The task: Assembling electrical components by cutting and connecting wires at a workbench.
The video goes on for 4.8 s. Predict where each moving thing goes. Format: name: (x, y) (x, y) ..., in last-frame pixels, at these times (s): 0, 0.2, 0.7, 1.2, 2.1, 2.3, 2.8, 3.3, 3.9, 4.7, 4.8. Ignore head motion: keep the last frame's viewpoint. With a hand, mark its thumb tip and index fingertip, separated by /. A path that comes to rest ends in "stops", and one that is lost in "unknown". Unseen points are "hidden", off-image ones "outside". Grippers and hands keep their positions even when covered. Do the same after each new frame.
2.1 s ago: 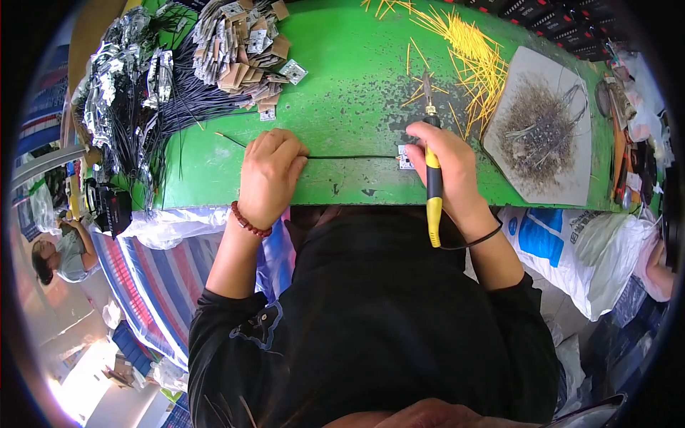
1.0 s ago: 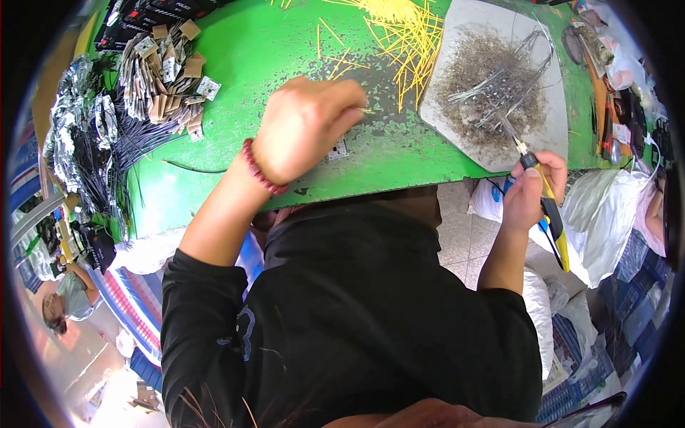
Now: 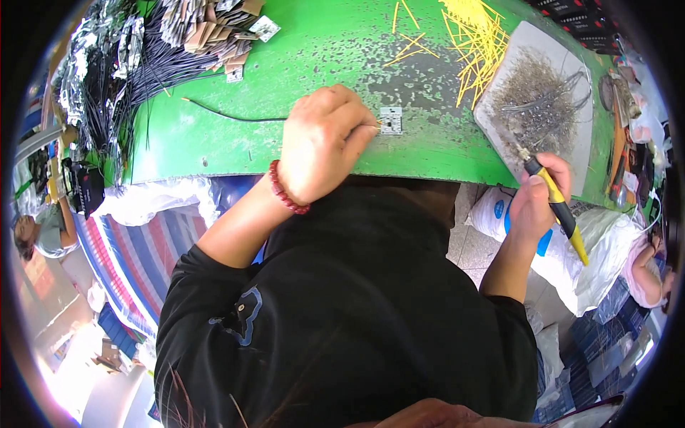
yellow and black soldering iron: (549, 187) (507, 174) (485, 177) (475, 180) (499, 179) (499, 180) (501, 177) (491, 182) (473, 188) (448, 164) (446, 157)
left hand: (369, 131)/(366, 126) (372, 129)/(374, 128) (374, 130)/(376, 129) (375, 131)/(377, 128) (385, 102)/(382, 99) (413, 54)/(406, 47) (380, 80)/(372, 76) (374, 136)/(373, 136) (375, 136)/(374, 135) (381, 143)/(379, 138) (374, 143)/(373, 134)
right hand: (533, 176)/(541, 154) (486, 165)/(488, 142) (462, 162)/(463, 150) (453, 170)/(458, 154) (481, 165)/(487, 150) (481, 163)/(486, 150) (482, 161)/(487, 145) (472, 169)/(479, 154) (446, 177)/(457, 161) (418, 134)/(417, 117) (422, 136)/(421, 116)

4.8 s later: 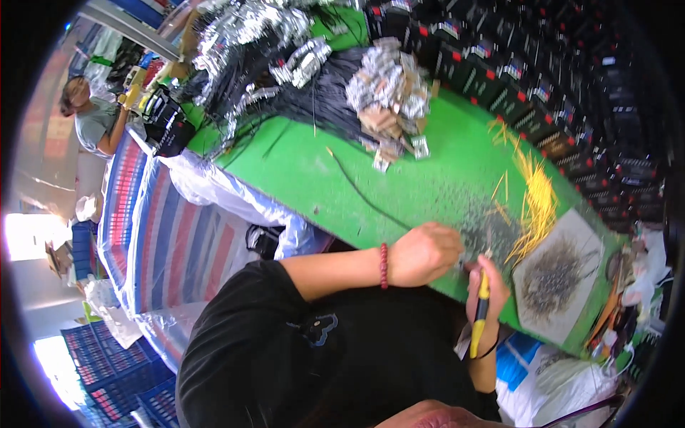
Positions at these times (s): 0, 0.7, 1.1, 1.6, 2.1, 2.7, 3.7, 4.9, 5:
yellow and black soldering iron: (483, 291) (492, 291) (495, 290) (493, 292) (557, 298) (559, 311) (483, 271) (493, 290) (493, 291)
bunch of metal plates with black cables: hidden (317, 59) (299, 78) (299, 67) (464, 118) (549, 186) (357, 167) stops
left hand: (445, 264)/(448, 259) (308, 58)/(309, 49) (296, 70)/(301, 65) (317, 50)/(301, 67) (397, 130)/(451, 91) (519, 191)/(532, 178) (342, 157)/(349, 133) (452, 263)/(454, 260) (456, 269)/(457, 265)
right hand: (473, 271)/(479, 258) (482, 270)/(492, 254) (483, 269)/(491, 253) (484, 271)/(492, 257) (540, 270)/(562, 258) (518, 279)/(562, 268) (472, 250)/(475, 240) (468, 268)/(492, 260) (466, 269)/(491, 259)

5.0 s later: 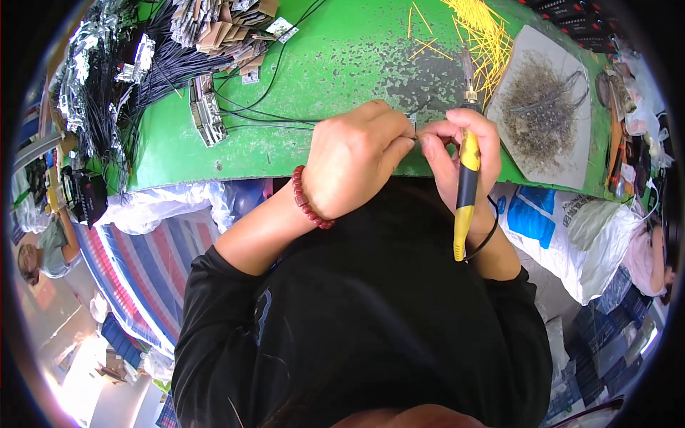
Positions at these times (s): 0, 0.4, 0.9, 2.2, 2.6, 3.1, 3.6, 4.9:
yellow and black soldering iron: (470, 154) (470, 154) (475, 163) (468, 152) (468, 161) (547, 188) (550, 187) (496, 181)
bunch of metal plates with black cables: (207, 110) (207, 107) (206, 109) (213, 112) (222, 108) (221, 108) (219, 110) (214, 114)
left hand: (406, 145)/(403, 139) (399, 139)/(396, 136) (398, 143)/(396, 141) (404, 147)/(403, 146) (398, 145)/(398, 139) (395, 134)/(398, 129) (397, 131)/(395, 127) (402, 126)/(401, 123)
right hand: (420, 138)/(447, 113) (422, 139)/(449, 117) (427, 147)/(453, 125) (418, 145)/(439, 112) (431, 144)/(441, 117) (537, 162)/(541, 149) (541, 165)/(545, 152) (478, 170)/(481, 157)

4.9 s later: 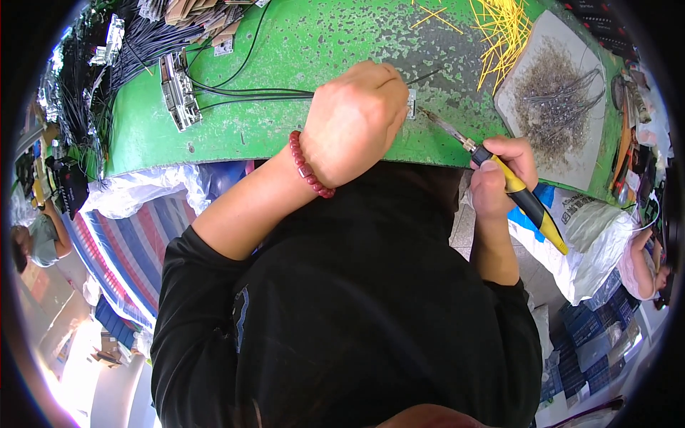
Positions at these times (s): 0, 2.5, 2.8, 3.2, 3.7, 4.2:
yellow and black soldering iron: (503, 177) (481, 111) (498, 106) (511, 127) (511, 150) (496, 133)
left hand: (398, 104)/(398, 100) (401, 106)/(392, 100) (400, 100)/(401, 89) (419, 94)/(424, 88) (410, 105)/(408, 102) (409, 111)/(410, 109)
right hand: (484, 162)/(487, 146) (451, 86)/(457, 54) (455, 82)/(475, 50) (450, 96)/(484, 60) (463, 120)/(500, 91) (442, 110)/(474, 72)

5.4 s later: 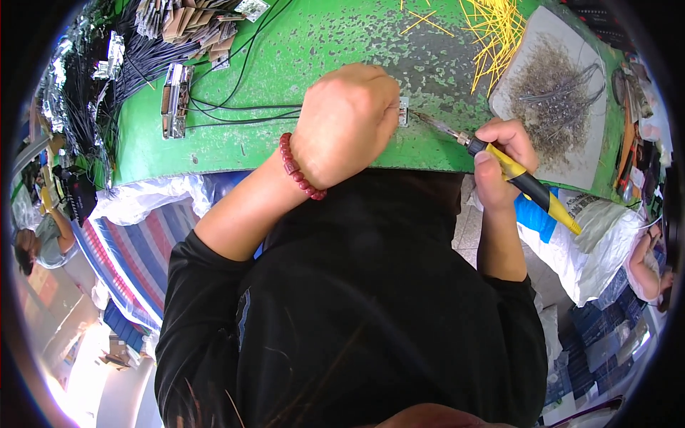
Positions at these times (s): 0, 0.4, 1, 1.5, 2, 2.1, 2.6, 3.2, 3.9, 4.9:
yellow and black soldering iron: (503, 166) (502, 167) (501, 164) (508, 165) (510, 163) (508, 164) (505, 159) (474, 73) (456, 106) (481, 112)
bunch of metal plates with black cables: hidden (176, 101) (176, 102) (176, 102) (172, 101) (170, 102) (177, 103) (156, 115) (161, 112) (167, 111)
right hand: (477, 152)/(482, 136) (479, 152)/(483, 136) (476, 150)/(482, 135) (477, 149)/(484, 135) (487, 145)/(492, 127) (486, 146)/(492, 130) (479, 141)/(486, 126) (413, 44)/(433, 5) (399, 90)/(414, 52) (430, 86)/(445, 54)

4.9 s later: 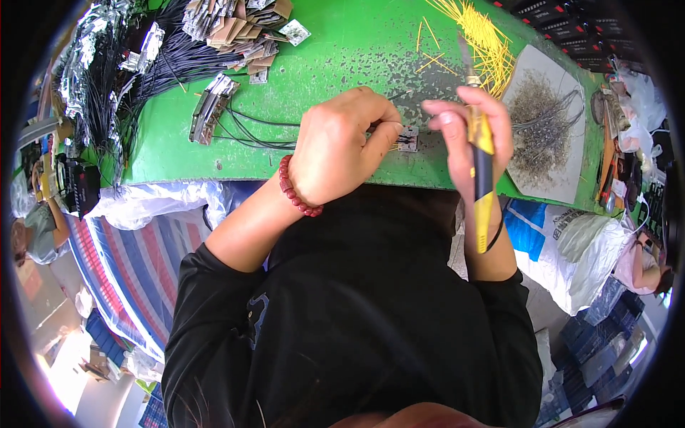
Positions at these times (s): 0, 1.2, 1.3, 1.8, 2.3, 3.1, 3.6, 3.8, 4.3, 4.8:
yellow and black soldering iron: (479, 137) (431, 145) (429, 149) (549, 199) (543, 202) (513, 191) (493, 189) stops
bunch of metal plates with black cables: (212, 109) (220, 100) (227, 96) (223, 100) stops
left hand: (392, 125)/(390, 122) (408, 137)/(407, 133) (403, 135)/(403, 132) stops
right hand: (440, 117)/(453, 91) (416, 140)/(419, 107) (414, 141)/(415, 106) (542, 178)/(538, 159) (532, 180)/(538, 173) (497, 179)/(499, 165) (474, 178)/(478, 170) (473, 178)/(478, 170) (468, 177)/(474, 168) (476, 176)/(480, 169)

